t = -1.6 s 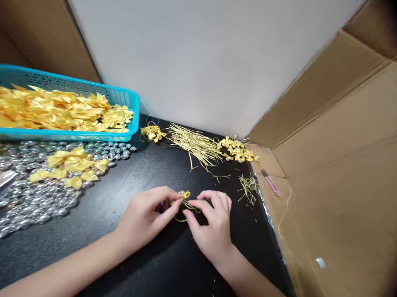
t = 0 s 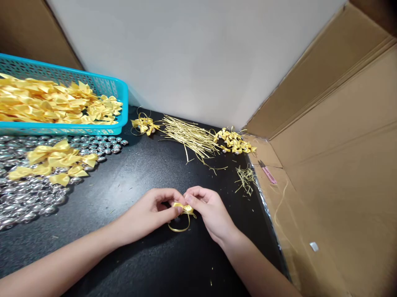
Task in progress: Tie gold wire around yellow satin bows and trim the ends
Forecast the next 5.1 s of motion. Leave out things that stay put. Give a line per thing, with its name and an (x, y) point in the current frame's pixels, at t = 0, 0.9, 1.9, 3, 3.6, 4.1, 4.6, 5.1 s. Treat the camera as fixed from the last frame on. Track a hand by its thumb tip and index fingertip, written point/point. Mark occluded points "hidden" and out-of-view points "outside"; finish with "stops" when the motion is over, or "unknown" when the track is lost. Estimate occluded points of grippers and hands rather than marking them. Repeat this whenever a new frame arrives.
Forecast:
yellow satin bow: (184, 208) (183, 210) (178, 199) (176, 195) (176, 195) (180, 204) stops
gold wire: (188, 216) (186, 217) (181, 205) (182, 202) (180, 201) (184, 207) stops
left hand: (187, 208)/(185, 212) (185, 215)/(183, 215) (179, 201)/(181, 202) (175, 197)/(178, 197) (178, 197)/(178, 198) (182, 208)/(184, 210) (180, 207)/(182, 210) (179, 207)/(181, 209)
right hand: (183, 197)/(186, 201) (182, 197)/(185, 204) (187, 204)/(186, 211) (188, 200)/(194, 195) (195, 204)/(182, 211) (194, 196)/(193, 198) (198, 189)/(202, 187) (189, 213)/(189, 215)

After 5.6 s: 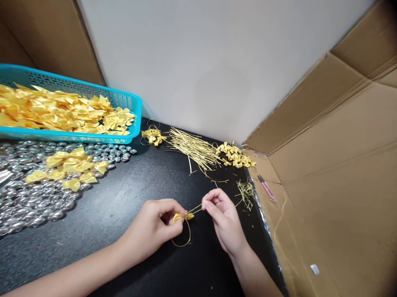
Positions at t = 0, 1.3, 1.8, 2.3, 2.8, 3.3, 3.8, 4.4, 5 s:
yellow satin bow: (184, 217) (176, 199) (182, 209) (180, 202) (183, 210) (179, 203) (183, 218) (185, 219) (188, 217)
gold wire: (189, 215) (183, 206) (185, 218) (181, 216) (184, 221) (180, 217) (186, 228) (187, 229) (190, 226)
left hand: (181, 219)/(185, 224) (180, 202)/(179, 200) (179, 213)/(183, 216) (174, 206)/(179, 209) (178, 215)/(182, 218) (182, 208)/(179, 207) (186, 223)/(182, 217) (189, 217)/(177, 214) (191, 218)/(184, 215)
right hand: (205, 202)/(208, 203) (199, 224)/(194, 214) (184, 218)/(176, 227) (192, 214)/(194, 219) (188, 217)/(181, 240) (178, 221)/(182, 234) (186, 210)/(184, 212) (185, 214)/(186, 219) (191, 208)/(192, 212)

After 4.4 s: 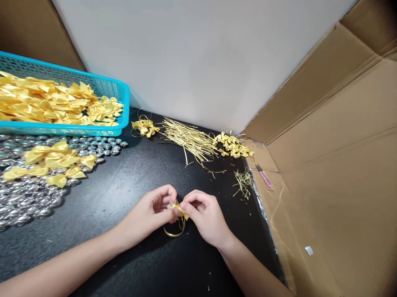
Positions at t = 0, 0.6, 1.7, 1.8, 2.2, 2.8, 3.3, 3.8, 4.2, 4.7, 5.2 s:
yellow satin bow: (181, 211) (183, 209) (189, 229) (189, 229) (188, 228) (189, 224) (188, 221) (190, 215) (190, 215) (187, 221) (187, 219)
gold wire: (182, 221) (186, 218) (194, 212) (193, 212) (192, 208) (193, 207) (196, 203) (202, 203) (200, 205) (197, 210) (198, 209)
left hand: (184, 209)/(172, 207) (186, 209)/(179, 207) (193, 226)/(183, 224) (193, 227)/(184, 225) (192, 226)/(180, 225) (191, 224)/(184, 224) (191, 230)/(186, 225) (190, 219)/(183, 218) (191, 219)/(191, 222) (185, 226)/(186, 231) (184, 224)/(186, 228)
right hand: (181, 206)/(181, 211) (186, 200)/(187, 204) (209, 175)/(210, 178) (210, 175)/(210, 178) (202, 164)/(203, 169) (207, 163)/(209, 168) (214, 166)/(217, 166) (226, 170)/(229, 169) (221, 178)/(225, 178) (218, 183)/(225, 184) (224, 185)/(231, 185)

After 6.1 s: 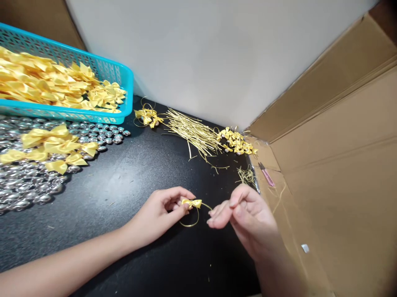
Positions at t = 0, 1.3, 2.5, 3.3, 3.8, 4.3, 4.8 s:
yellow satin bow: (192, 203) (187, 200) (182, 187) (187, 192) (189, 201) (183, 189) (190, 202)
gold wire: (203, 205) (193, 205) (186, 196) (189, 200) (192, 201) (187, 196) (193, 200)
left hand: (192, 205)/(195, 205) (185, 202)/(190, 201) (177, 189)/(175, 190) (179, 194)/(179, 200) (182, 201)/(183, 210) (178, 191)/(174, 193) (182, 204)/(182, 214)
right hand: (233, 206)/(231, 207) (192, 194)/(192, 198) (187, 197)/(191, 202) (198, 191)/(194, 196) (198, 185)/(196, 191) (192, 196)/(191, 203) (201, 186)/(198, 192)

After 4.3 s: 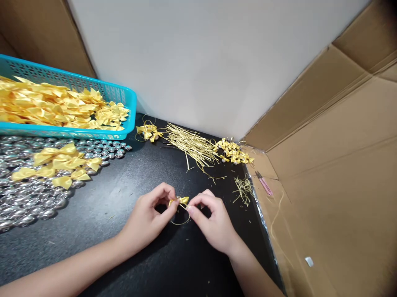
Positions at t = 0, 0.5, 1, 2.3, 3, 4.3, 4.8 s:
yellow satin bow: (181, 200) (188, 214) (180, 198) (182, 195) (185, 196) (177, 192) (177, 191)
gold wire: (184, 208) (190, 211) (183, 208) (183, 205) (191, 204) (176, 204) (178, 202)
left hand: (176, 202)/(172, 205) (180, 216)/(179, 226) (177, 199)/(179, 193) (170, 201)/(175, 199) (174, 205)/(179, 205) (173, 194)/(168, 192) (176, 191)/(166, 188)
right hand: (189, 207)/(189, 214) (198, 197)/(195, 203) (187, 210)/(185, 217) (180, 213)/(178, 211) (184, 204)/(187, 217) (176, 217)/(177, 224) (180, 213)/(186, 220)

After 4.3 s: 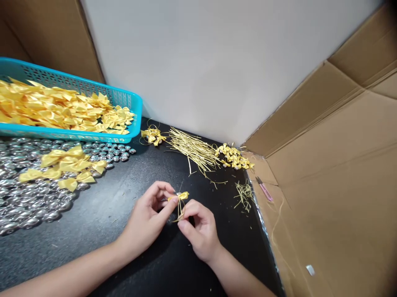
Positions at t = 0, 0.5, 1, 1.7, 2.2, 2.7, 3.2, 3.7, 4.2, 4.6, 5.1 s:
yellow satin bow: (181, 196) (181, 195) (185, 208) (185, 209) (186, 209) (190, 212) (191, 218) (192, 223) (192, 224) (191, 221) (191, 216)
gold wire: (180, 209) (181, 207) (188, 217) (188, 219) (188, 219) (188, 221) (194, 210) (197, 211) (197, 213) (198, 211) (200, 208)
left hand: (177, 198)/(172, 196) (180, 195)/(170, 192) (183, 209)/(178, 210) (186, 209)/(181, 206) (189, 210)/(183, 205) (189, 211)/(182, 207) (192, 215)/(180, 211) (193, 219)/(180, 214) (192, 220)/(177, 219) (192, 218)/(176, 215) (194, 223)/(191, 220)
right hand: (180, 222)/(181, 228) (184, 218)/(189, 224) (193, 203)/(188, 203) (191, 204)/(189, 214) (194, 203)/(191, 210) (199, 198)/(196, 203) (210, 187)/(207, 192) (216, 183)/(216, 187) (217, 183)/(217, 187) (219, 183)/(220, 186) (223, 186)/(224, 187)

